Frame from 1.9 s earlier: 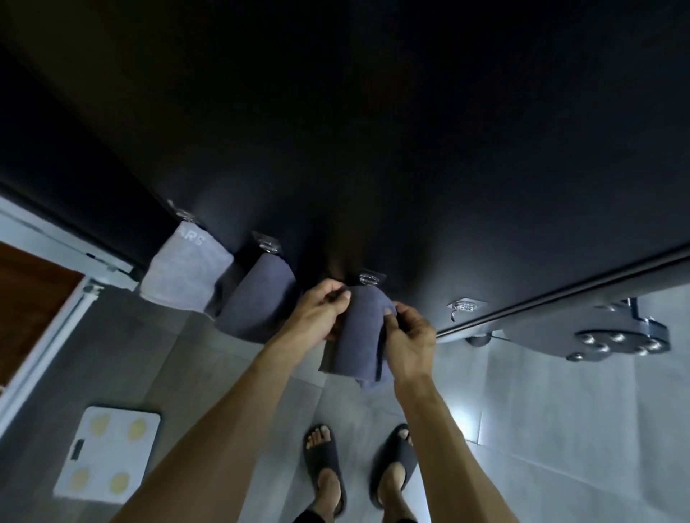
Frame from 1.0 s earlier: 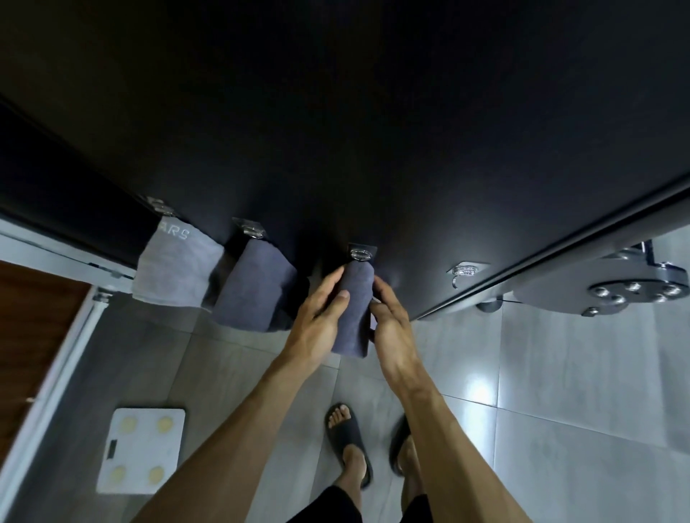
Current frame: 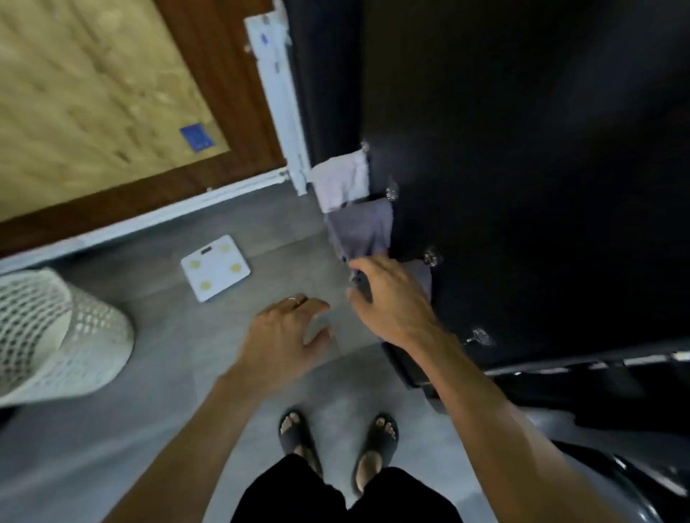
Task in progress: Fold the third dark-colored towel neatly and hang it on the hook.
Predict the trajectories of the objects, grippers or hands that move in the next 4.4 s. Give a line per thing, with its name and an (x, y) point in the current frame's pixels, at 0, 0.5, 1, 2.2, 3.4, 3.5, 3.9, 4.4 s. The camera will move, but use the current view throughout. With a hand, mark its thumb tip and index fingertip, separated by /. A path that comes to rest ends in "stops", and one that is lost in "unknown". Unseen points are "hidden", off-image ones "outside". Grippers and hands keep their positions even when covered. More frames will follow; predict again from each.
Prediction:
left hand: (327, 329)/(325, 316) outside outside unknown
right hand: (350, 289)/(352, 264) outside/(232, 487) outside unknown

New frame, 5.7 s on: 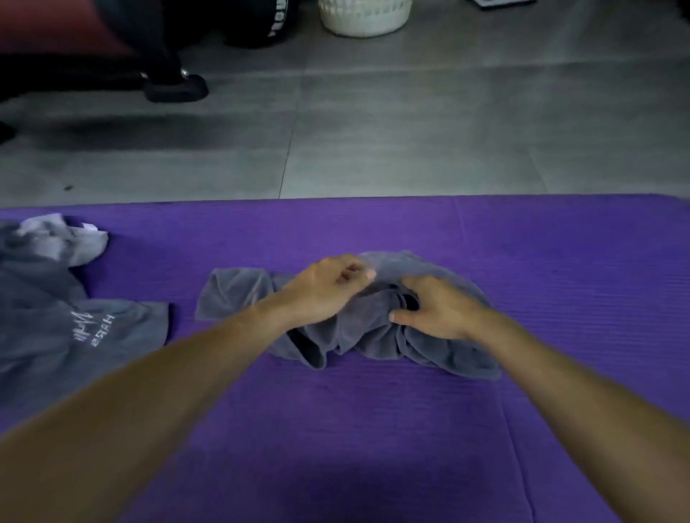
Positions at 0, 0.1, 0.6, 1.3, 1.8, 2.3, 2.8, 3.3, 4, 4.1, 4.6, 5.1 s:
dark gray towel with white CHARS logo: (361, 315) (357, 313) (379, 302) (372, 310) (344, 321) (347, 338) (364, 374) (399, 371) (396, 337) (406, 336) (413, 330) (442, 341)
left hand: (374, 276)/(370, 271) (349, 292)/(336, 278) (325, 345)/(326, 320) (319, 342)/(318, 335) (362, 376)/(373, 349) (313, 344)/(311, 338) (483, 351)/(505, 298) (477, 345)/(470, 350) (538, 358)/(537, 343) (532, 360)/(533, 349) (561, 338)/(575, 302) (545, 381)/(538, 359)
right hand: (385, 315)/(384, 283) (378, 301)/(378, 287) (448, 296)/(441, 303) (440, 312)/(471, 301) (432, 353)/(447, 357) (445, 396)/(455, 378) (576, 361)/(578, 360) (658, 311)/(654, 302) (576, 348)/(572, 332) (631, 330)/(622, 333) (588, 338)/(587, 305) outside

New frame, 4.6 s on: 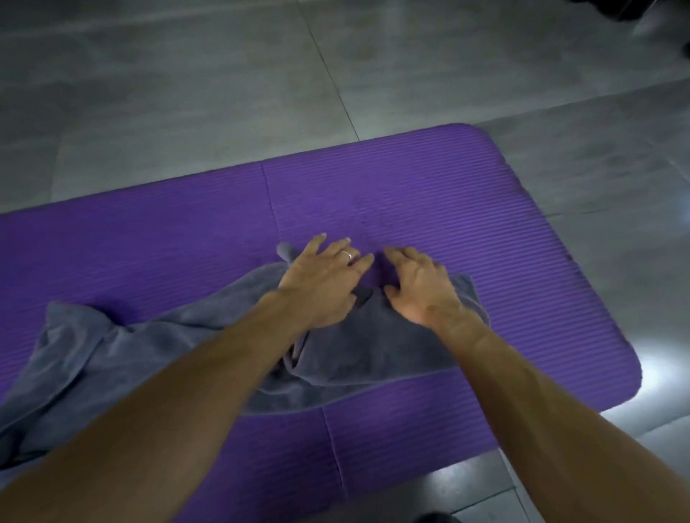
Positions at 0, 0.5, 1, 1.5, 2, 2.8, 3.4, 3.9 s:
dark gray towel with white CHARS logo: (221, 324) (243, 331) (239, 320) (363, 308) (381, 297) (336, 296) (350, 310) (319, 358)
left hand: (354, 294)/(366, 254) (337, 343)/(329, 323) (342, 300)/(324, 261) (389, 226)/(380, 214) (391, 181)/(388, 185) (465, 360)/(453, 332) (505, 377)/(507, 376) (322, 313)/(326, 302)
right hand: (386, 285)/(387, 251) (530, 270)/(533, 282) (398, 264)/(418, 242) (471, 208)/(485, 221) (496, 147)/(496, 148) (556, 313)/(565, 314) (635, 332)/(631, 323) (405, 288)/(405, 279)

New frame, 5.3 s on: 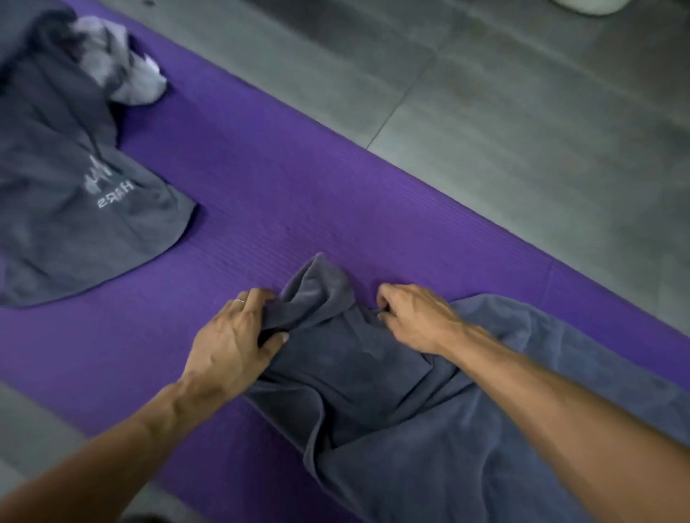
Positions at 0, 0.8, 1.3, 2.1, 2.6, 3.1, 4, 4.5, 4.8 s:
dark gray towel with white CHARS logo: (485, 437) (374, 377) (309, 357) (324, 371) (302, 374) (233, 377) (287, 327) stops
left hand: (284, 331)/(271, 303) (218, 322)/(206, 324) (193, 296)/(162, 272) (159, 340)/(148, 340) (138, 343)/(146, 364) (94, 328)/(73, 315) (219, 312)/(204, 268) (232, 310)/(211, 263) (284, 248)/(275, 222)
right hand: (379, 313)/(382, 309) (314, 247)/(354, 251) (296, 205)/(294, 168) (277, 256)/(272, 241) (275, 237)/(269, 228) (236, 225)/(218, 201) (290, 161)/(298, 168) (280, 181)/(292, 152) (295, 257)/(308, 227)

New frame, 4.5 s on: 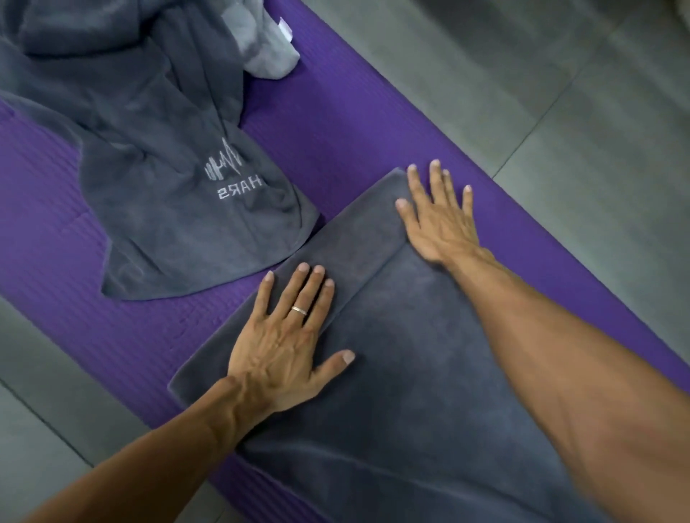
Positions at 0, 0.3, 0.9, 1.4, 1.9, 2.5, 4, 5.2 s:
dark gray towel with white CHARS logo: (431, 404) (431, 404) (471, 420) stops
left hand: (353, 348)/(325, 282) (410, 286)/(393, 247) (422, 199)/(439, 188) (461, 275)/(469, 235) (524, 343)/(536, 302) outside/(540, 493) outside outside
right hand: (405, 201)/(421, 169) (413, 293)/(426, 260) (510, 280)/(506, 263) (585, 355)/(612, 344) (596, 397)/(620, 380) outside outside outside

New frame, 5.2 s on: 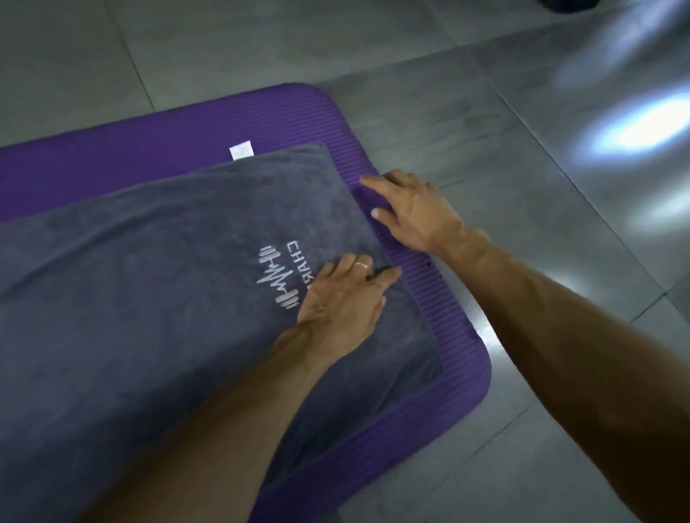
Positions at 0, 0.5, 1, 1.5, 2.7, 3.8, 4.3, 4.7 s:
dark gray towel with white CHARS logo: (162, 334) (132, 335) outside outside outside outside stops
left hand: (388, 290)/(402, 255) (359, 282)/(336, 295) (76, 411)/(79, 397) outside outside outside outside outside
right hand: (376, 212)/(366, 176) (343, 217)/(308, 186) (161, 208)/(153, 200) outside outside outside outside outside

